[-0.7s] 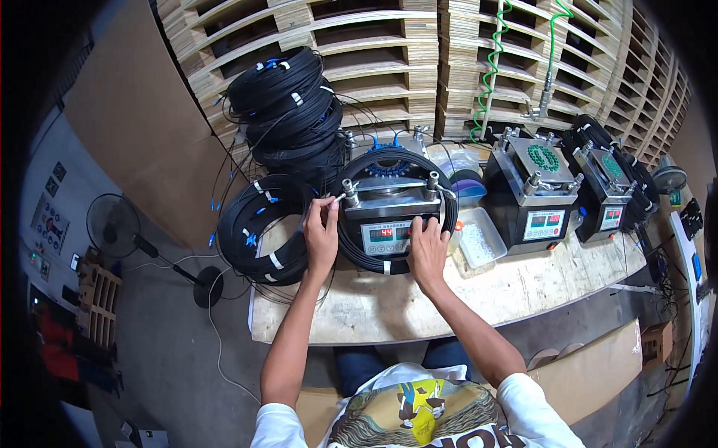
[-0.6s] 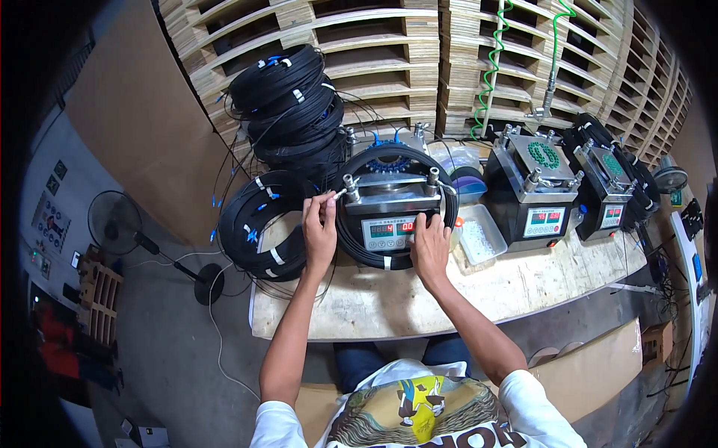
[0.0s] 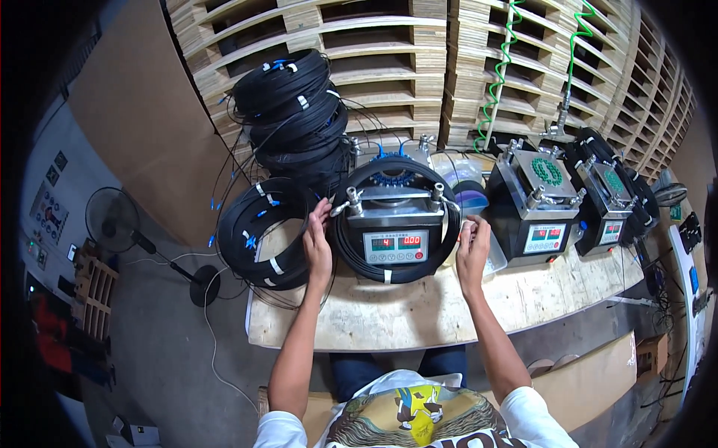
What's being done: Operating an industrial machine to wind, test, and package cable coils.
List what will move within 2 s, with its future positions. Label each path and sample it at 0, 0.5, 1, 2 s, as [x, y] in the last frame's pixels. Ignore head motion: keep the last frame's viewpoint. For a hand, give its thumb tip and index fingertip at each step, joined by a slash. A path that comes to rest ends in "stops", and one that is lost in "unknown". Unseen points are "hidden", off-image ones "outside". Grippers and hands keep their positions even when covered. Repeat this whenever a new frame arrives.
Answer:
left hand: [311, 215]/[326, 201] [323, 215]/[328, 205] [340, 215]/[335, 212] [343, 139]/[348, 145]
right hand: [458, 227]/[466, 221] [447, 227]/[458, 208] [448, 205]/[455, 212] [427, 137]/[428, 142]

